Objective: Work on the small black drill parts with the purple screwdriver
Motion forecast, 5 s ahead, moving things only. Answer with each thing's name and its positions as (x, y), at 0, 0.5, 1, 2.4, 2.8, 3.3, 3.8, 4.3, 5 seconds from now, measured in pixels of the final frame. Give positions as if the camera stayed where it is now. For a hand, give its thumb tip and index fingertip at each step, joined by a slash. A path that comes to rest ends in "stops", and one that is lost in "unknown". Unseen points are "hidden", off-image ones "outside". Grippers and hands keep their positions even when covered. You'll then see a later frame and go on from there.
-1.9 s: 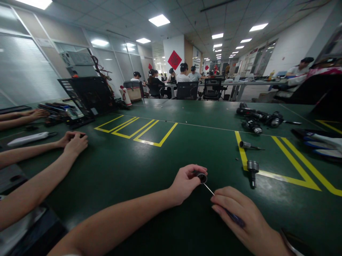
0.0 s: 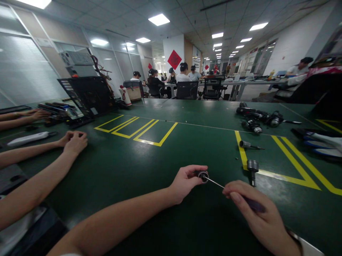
purple screwdriver: (238, 195) (230, 204) (228, 208) (233, 159) (230, 163) (223, 170) (228, 165) stops
small black cylindrical drill part: (202, 176) (203, 179) (201, 179) (199, 151) (199, 156) (202, 161) stops
left hand: (205, 182)/(208, 168) (204, 181)/(210, 171) (201, 179)/(211, 174) (208, 156)/(203, 151) (210, 162)/(204, 155) (209, 166)/(205, 164) stops
right hand: (232, 195)/(225, 196) (222, 206)/(216, 200) (220, 209)/(213, 203) (229, 149)/(227, 157) (224, 157)/(219, 161) (212, 167)/(213, 173) (218, 159)/(217, 165) stops

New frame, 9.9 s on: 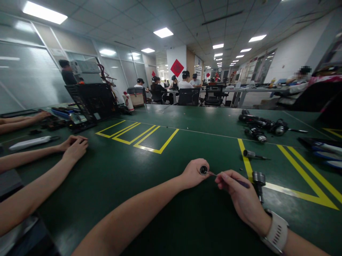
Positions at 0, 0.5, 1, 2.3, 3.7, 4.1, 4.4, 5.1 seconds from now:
right hand: (221, 174)/(219, 179) (220, 174)/(217, 179) (221, 176)/(218, 180) (217, 180)/(217, 189) (220, 173)/(216, 175) (219, 175)/(217, 180) (219, 173)/(217, 181) (218, 174)/(218, 183)

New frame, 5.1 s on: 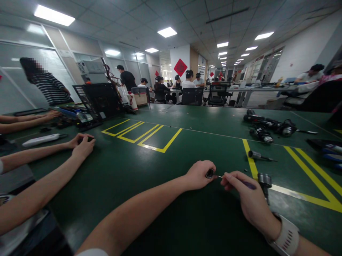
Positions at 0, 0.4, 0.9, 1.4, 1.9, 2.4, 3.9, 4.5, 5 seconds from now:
left hand: (217, 179)/(214, 175) (217, 177)/(213, 174) (215, 176)/(212, 173) (216, 175)/(212, 172) (217, 177)/(213, 172) (216, 179)/(214, 174) (212, 178)/(215, 176) (209, 179)/(215, 175) (211, 174)/(216, 172)
right hand: (223, 174)/(222, 183) (225, 174)/(224, 182) (226, 174)/(222, 180) (225, 174)/(222, 178) (221, 181)/(221, 188) (224, 177)/(223, 185) (224, 176)/(223, 186) (226, 173)/(224, 182) (230, 169)/(227, 176)

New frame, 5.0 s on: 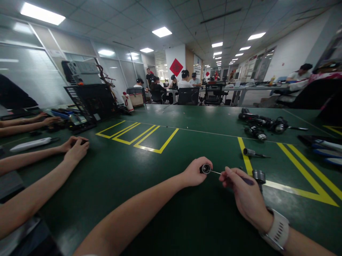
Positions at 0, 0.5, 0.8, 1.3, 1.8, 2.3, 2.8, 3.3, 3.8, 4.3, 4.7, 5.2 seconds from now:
purple screwdriver: (234, 177) (231, 179) (231, 179) (232, 175) (242, 163) (288, 149) (220, 166) (237, 162) (229, 173) (231, 170) (232, 171) (227, 170)
small black cylindrical drill part: (205, 169) (204, 167) (192, 154) (210, 171) (226, 164) (279, 153) (207, 167) (208, 168) (204, 164) stops
left hand: (207, 174)/(211, 171) (207, 173)/(210, 168) (200, 157)/(198, 152) (216, 179)/(217, 163) (218, 181)/(216, 155) (218, 179)/(218, 159) (205, 172)/(213, 166) (209, 178)/(214, 164) (206, 173)/(211, 161) stops
right hand: (224, 168)/(222, 175) (223, 173)/(219, 177) (224, 174)/(219, 177) (222, 176)/(219, 171) (229, 168)/(231, 164) (267, 155)/(275, 153) (212, 173)/(214, 170) (227, 161)/(225, 163) (218, 165)/(220, 179) (223, 161)/(222, 176) (223, 161)/(225, 177) (218, 163)/(217, 175)

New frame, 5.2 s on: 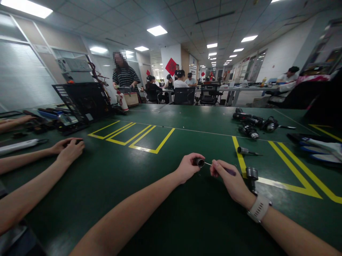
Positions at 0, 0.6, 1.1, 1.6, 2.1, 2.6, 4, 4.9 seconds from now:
purple screwdriver: (222, 169) (224, 168) (225, 171) (223, 169) (223, 170) (225, 170) (225, 174) (195, 183)
small black cylindrical drill part: (199, 162) (199, 163) (198, 161) (199, 163) (200, 164) (200, 164) (199, 164) (186, 154)
left hand: (201, 170)/(204, 159) (202, 170)/(205, 160) (201, 169)/(204, 158) (201, 170)/(205, 160) (201, 171)/(206, 161) (201, 171)/(206, 161) (200, 171)/(205, 161) (189, 160)/(188, 149)
right hand: (213, 162)/(212, 174) (215, 160)/(215, 174) (216, 162)/(219, 178) (215, 162)/(214, 175) (213, 163)/(214, 177) (216, 161)/(217, 176) (215, 165)/(221, 183) (193, 190)/(189, 186)

